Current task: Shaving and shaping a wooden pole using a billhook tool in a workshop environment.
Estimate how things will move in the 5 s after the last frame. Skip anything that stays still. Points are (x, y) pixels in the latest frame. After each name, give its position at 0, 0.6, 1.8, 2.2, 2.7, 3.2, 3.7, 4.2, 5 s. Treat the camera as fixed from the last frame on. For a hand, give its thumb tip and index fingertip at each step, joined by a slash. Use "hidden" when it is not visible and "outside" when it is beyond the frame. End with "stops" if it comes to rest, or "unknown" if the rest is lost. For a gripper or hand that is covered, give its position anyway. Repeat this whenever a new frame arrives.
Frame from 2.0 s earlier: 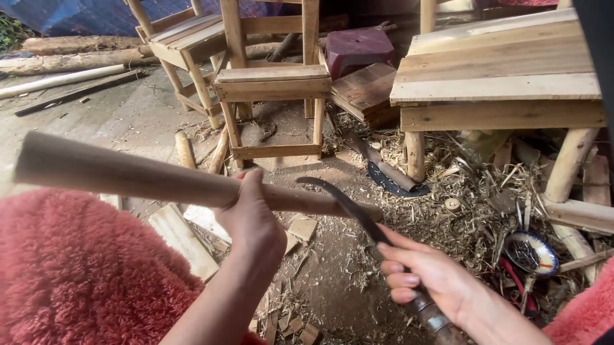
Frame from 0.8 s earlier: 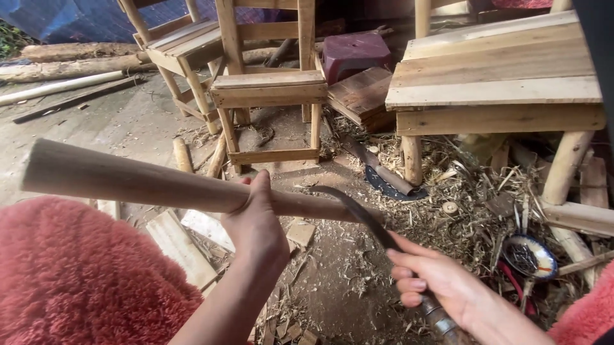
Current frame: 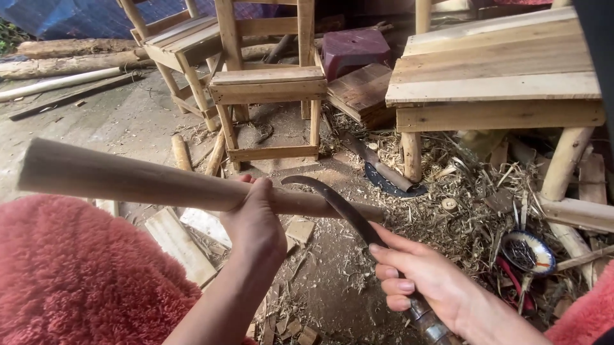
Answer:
round wooden pole: (213, 193) (219, 178) (224, 176) (221, 180) (214, 189) (110, 181) (184, 191) (208, 175) (205, 177)
curved billhook with wooden handle: (379, 246) (419, 253) (418, 250) (419, 253) (440, 256) (405, 239) (390, 248) stops
left hand: (266, 180)/(248, 176) (288, 185)/(266, 170) (295, 184)/(276, 167) (288, 187)/(268, 169) (237, 160)/(247, 176) (70, 142)/(85, 155) (228, 163)/(230, 171) (271, 168)/(259, 164) (262, 166)/(246, 163)
right hand: (378, 249)/(361, 220) (422, 257)/(410, 239) (422, 255)/(408, 238) (423, 258)/(410, 242) (432, 226)/(403, 215) (411, 236)/(392, 238) (393, 248)/(373, 229) (393, 252)/(379, 225) (396, 251)/(379, 226)

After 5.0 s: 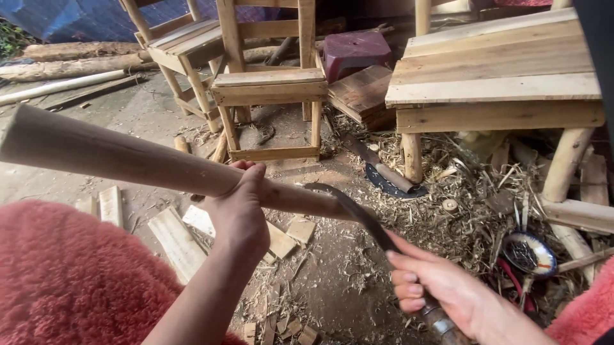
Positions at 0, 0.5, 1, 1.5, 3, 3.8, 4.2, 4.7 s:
curved billhook with wooden handle: (390, 248) (405, 252) (383, 250) (408, 252) (389, 247) (413, 251) (415, 252) (402, 243)
left hand: (261, 167)/(245, 163) (261, 166)/(249, 165) (246, 163)/(236, 169) (268, 177)/(251, 168) (237, 151)/(226, 160) (245, 148)/(223, 150) (238, 149)/(182, 154) (241, 153)/(185, 172)
right hand: (395, 252)/(378, 227) (409, 258)/(397, 236) (385, 255)/(368, 228) (412, 255)/(397, 235) (395, 257)/(398, 267) (411, 255)/(412, 260) (420, 259)/(420, 262) (403, 250)/(403, 257)

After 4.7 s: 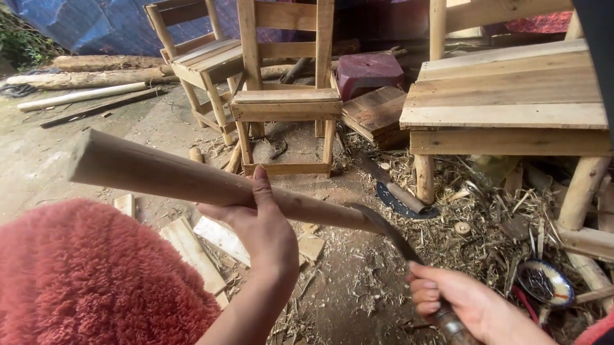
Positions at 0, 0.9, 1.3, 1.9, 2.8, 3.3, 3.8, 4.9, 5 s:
round wooden pole: (230, 190) (226, 192) (226, 189) (222, 198) (243, 217) (224, 198) (221, 192) (229, 194) (230, 194)
curved billhook with wooden handle: (413, 259) (391, 253) (408, 257) (403, 229) (390, 254) (401, 252) (403, 247) (423, 248) (424, 248)
left hand: (261, 170)/(205, 187) (257, 175)/(191, 201) (264, 175)/(196, 193) (237, 164)/(233, 177) (297, 204)/(292, 209) (299, 188)/(296, 191) (304, 186)/(303, 188) (297, 191)/(291, 190) (297, 191)/(290, 190)
right hand: (415, 266)/(415, 273) (399, 259)/(398, 270) (414, 264)/(414, 273) (398, 196)/(374, 199) (388, 229)/(369, 235) (391, 222)/(367, 226) (393, 223)/(376, 221) (412, 222)/(388, 230) (412, 224)/(389, 231)

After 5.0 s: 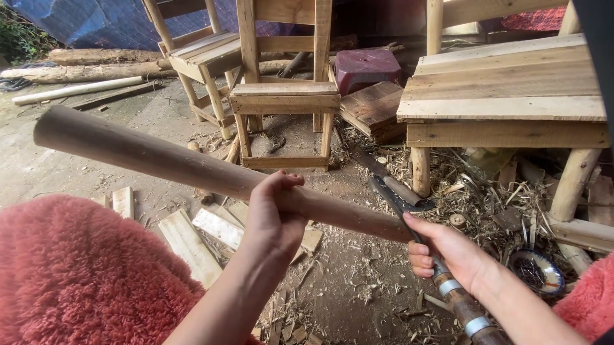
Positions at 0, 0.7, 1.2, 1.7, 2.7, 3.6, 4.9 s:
round wooden pole: (228, 179) (230, 184) (238, 177) (251, 166) (261, 159) (258, 165) (236, 184)
curved billhook with wooden handle: (420, 240) (433, 255) (429, 258) (389, 245) (393, 243) (400, 256) (433, 267)
left hand: (296, 178)/(289, 177) (291, 179)/(284, 177) (307, 186)/(299, 174) (344, 212)/(335, 191) (353, 214)/(339, 183) (345, 212)/(326, 180) (286, 167)/(275, 175)
right hand: (410, 215)/(386, 222) (410, 223)/(397, 218) (403, 242)/(405, 224) (381, 213)/(352, 204) (384, 215)/(358, 207) (381, 225)/(358, 216) (438, 272)/(438, 283)

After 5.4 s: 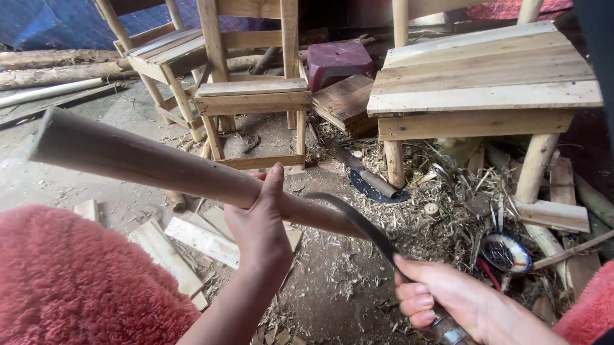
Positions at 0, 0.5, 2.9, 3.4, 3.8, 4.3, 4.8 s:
round wooden pole: (219, 182) (233, 172) (206, 204) (210, 207) (208, 202) (211, 195) (210, 192)
curved billhook with wooden handle: (396, 261) (419, 266) hidden (413, 259) (419, 261) (398, 252) (393, 252)
left hand: (277, 172)/(264, 177) (302, 183)/(287, 177) (246, 179)/(232, 190) (249, 177)/(230, 190) (247, 176)/(220, 188) (264, 184)/(201, 200) (275, 189)/(245, 186)
right hand: (401, 261)/(401, 279) (423, 265)/(423, 279) unknown

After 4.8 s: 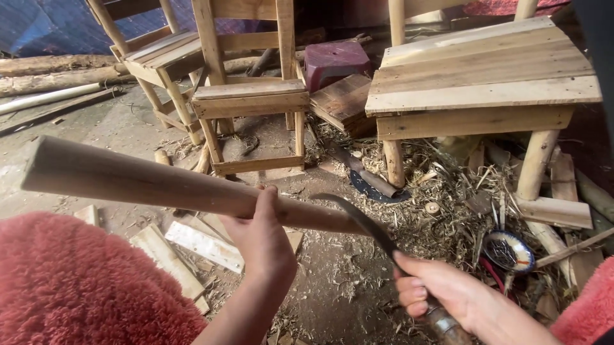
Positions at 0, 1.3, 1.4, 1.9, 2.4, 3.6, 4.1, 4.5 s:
round wooden pole: (211, 195) (223, 188) (224, 184) (227, 188) (228, 184) (229, 179) (231, 173) (226, 175)
curved billhook with wooden handle: (395, 254) (427, 264) (427, 264) (417, 263) (408, 262) (420, 262) (416, 264) (407, 256)
left hand: (276, 191)/(246, 189) (284, 194)/(271, 178) (287, 197)/(275, 179) (293, 200)/(278, 184) (292, 201)/(279, 187) (297, 193)/(282, 178) (303, 194)/(292, 178) (302, 195)/(293, 181)
right hand: (404, 258)/(405, 272) (425, 273)/(417, 247) (426, 272)/(416, 248) (417, 269)/(403, 248) (415, 269)/(399, 247) (420, 269)/(410, 248) (416, 269)/(404, 247) (411, 259)/(395, 240)

